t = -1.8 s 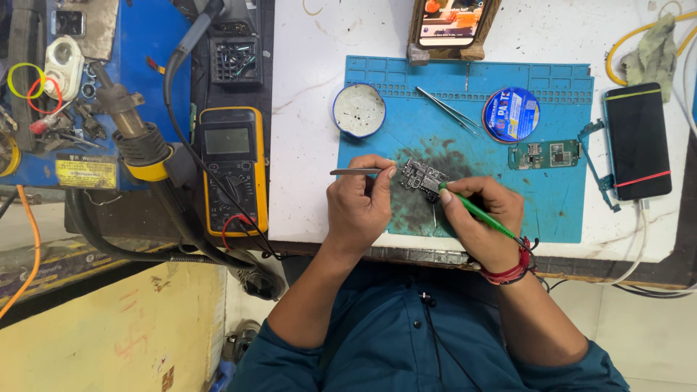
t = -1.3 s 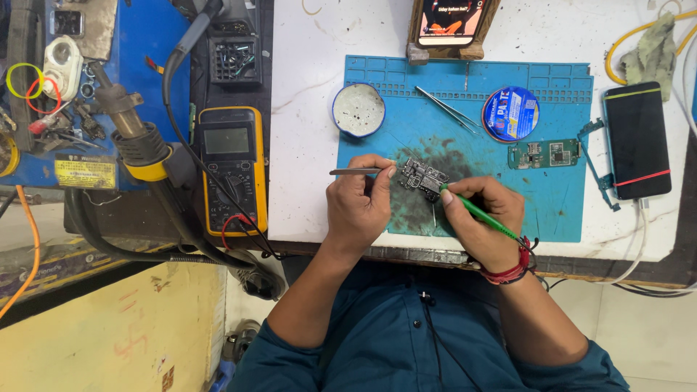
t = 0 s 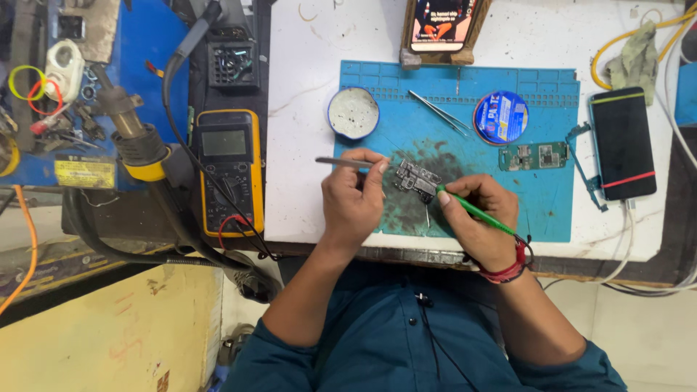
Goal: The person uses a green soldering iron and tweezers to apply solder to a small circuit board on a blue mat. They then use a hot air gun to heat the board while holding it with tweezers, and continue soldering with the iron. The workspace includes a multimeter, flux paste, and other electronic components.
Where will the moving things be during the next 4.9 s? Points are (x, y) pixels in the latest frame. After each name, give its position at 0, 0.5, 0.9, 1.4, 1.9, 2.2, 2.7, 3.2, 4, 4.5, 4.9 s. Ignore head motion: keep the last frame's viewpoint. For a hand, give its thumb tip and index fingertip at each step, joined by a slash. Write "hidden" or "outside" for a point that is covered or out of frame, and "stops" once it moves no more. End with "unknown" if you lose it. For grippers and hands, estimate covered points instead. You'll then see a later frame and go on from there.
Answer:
flat metal tweezers: (355, 163) (363, 169) stops

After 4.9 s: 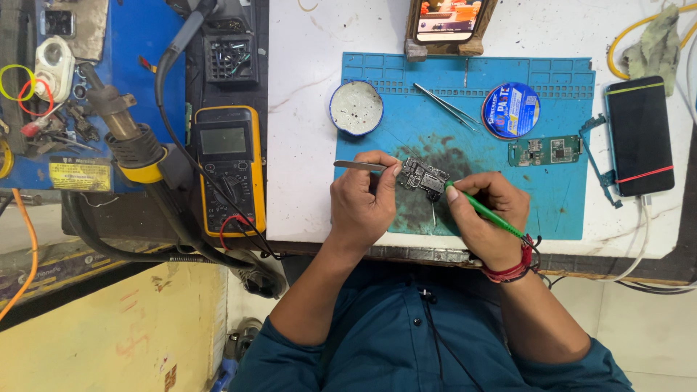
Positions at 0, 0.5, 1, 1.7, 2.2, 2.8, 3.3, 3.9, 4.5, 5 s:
green soldering iron: (478, 206) (479, 206) (480, 206) (477, 206) (476, 206) (476, 209) (474, 210) (478, 209) (455, 188) (508, 186)
right hand: (453, 190)/(458, 186) (455, 189)/(460, 186) (457, 190)/(462, 187) (453, 189)/(457, 187) (451, 190)/(456, 187) (450, 192)/(455, 189) (448, 193)/(454, 190) (453, 192)/(459, 188) (440, 195)/(435, 166) (496, 181)/(506, 160)

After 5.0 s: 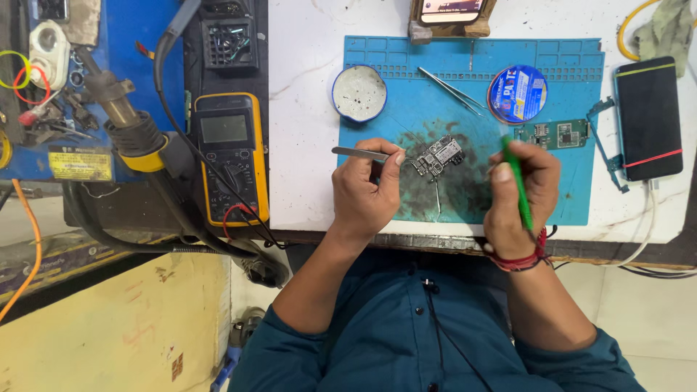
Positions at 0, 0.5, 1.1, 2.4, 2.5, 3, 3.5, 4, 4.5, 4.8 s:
green soldering iron: (516, 174) (480, 210) (476, 208) (475, 207) (474, 207) (483, 202) (541, 162) (475, 207) stops
right hand: (504, 169)/(515, 148) (453, 192)/(464, 192) (450, 189)/(459, 188) (450, 189)/(459, 188) (449, 190)/(458, 189) (459, 184)/(470, 181) (506, 139)/(514, 151) (453, 189)/(461, 191) stops

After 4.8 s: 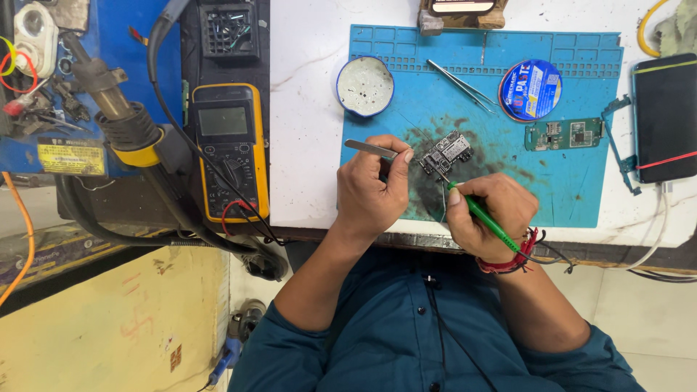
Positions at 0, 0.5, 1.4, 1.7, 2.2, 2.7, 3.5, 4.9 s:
flat metal tweezers: (381, 150) (381, 151) (373, 151) (367, 154) (373, 159) (450, 261) (436, 286) (500, 167)
black and yellow hot air gun: (138, 154) (138, 154) (138, 154) (138, 154) (138, 154) (138, 154) (104, 141) (375, 144)
left hand: (408, 151)/(403, 149) (408, 150)/(403, 148) (404, 150)/(397, 149) (400, 152)/(391, 150) (407, 160)/(396, 154) (460, 274)/(450, 227) (185, 223)/(158, 214) (376, 84)/(354, 104)
right hand: (453, 188)/(464, 191) (455, 188)/(463, 191) outside outside outside (442, 239)/(457, 210) (401, 273)/(409, 277) (470, 157)/(501, 121)

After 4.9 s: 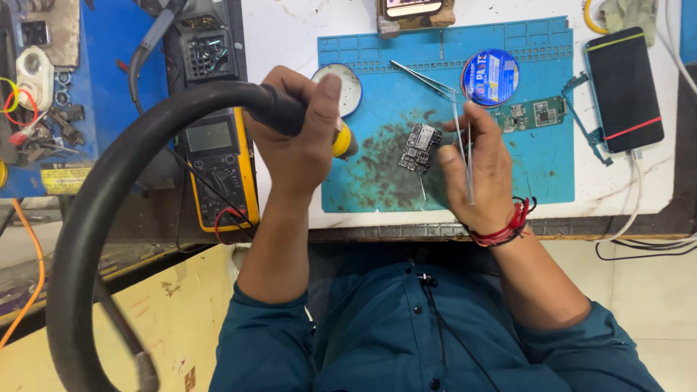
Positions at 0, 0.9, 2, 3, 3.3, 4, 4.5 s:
flat metal tweezers: (465, 152) (473, 137) (471, 124) (489, 115) (489, 115) (488, 118) (523, 159)
small black circuit board: (420, 148) (420, 144) (418, 132) (425, 137) stops
black and yellow hot air gun: (338, 139) (333, 111) (332, 106) (336, 103) stops
left hand: (331, 84)/(316, 105) (292, 43)/(289, 67) (291, 37)/(288, 62) (298, 34)/(295, 60) (297, 35)/(293, 59) (298, 34)/(295, 60) (305, 35)/(300, 58)
right hand: (436, 146)/(460, 110) (442, 130)/(452, 114) (427, 151)/(463, 102) (471, 120)/(472, 104) (471, 120)/(472, 106) (471, 120)/(472, 106) (503, 151)/(509, 143)

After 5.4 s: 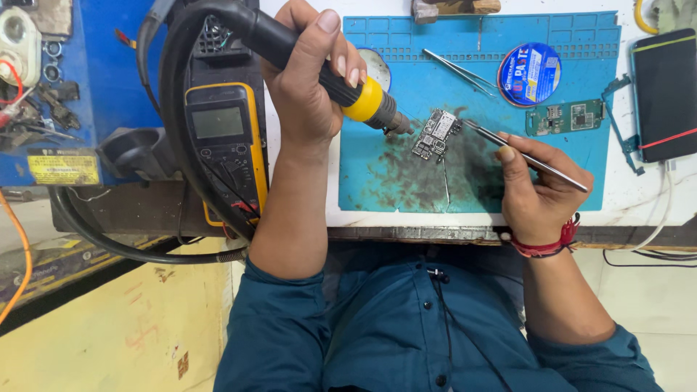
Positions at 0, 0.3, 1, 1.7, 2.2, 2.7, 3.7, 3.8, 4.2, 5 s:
flat metal tweezers: (526, 157) (489, 169) (477, 174) (476, 176) (490, 170) (536, 182) (479, 177) stops
black and yellow hot air gun: (365, 99) (365, 105) (369, 108) (370, 110) stops
left hand: (325, 19)/(319, 45) (333, 25)/(327, 50) (342, 31)/(335, 55) (347, 33)/(340, 57) (351, 35)/(341, 58) (356, 36)/(343, 60) (360, 38)/(347, 60) (359, 37)/(347, 62) (356, 37)/(345, 61) (357, 37)/(346, 67)
right hand: (504, 147)/(511, 135) (466, 165)/(470, 153) (453, 169)/(458, 160) (451, 169)/(458, 161) (465, 162)/(477, 147) (504, 164)/(512, 157) (457, 173)/(462, 157) stops

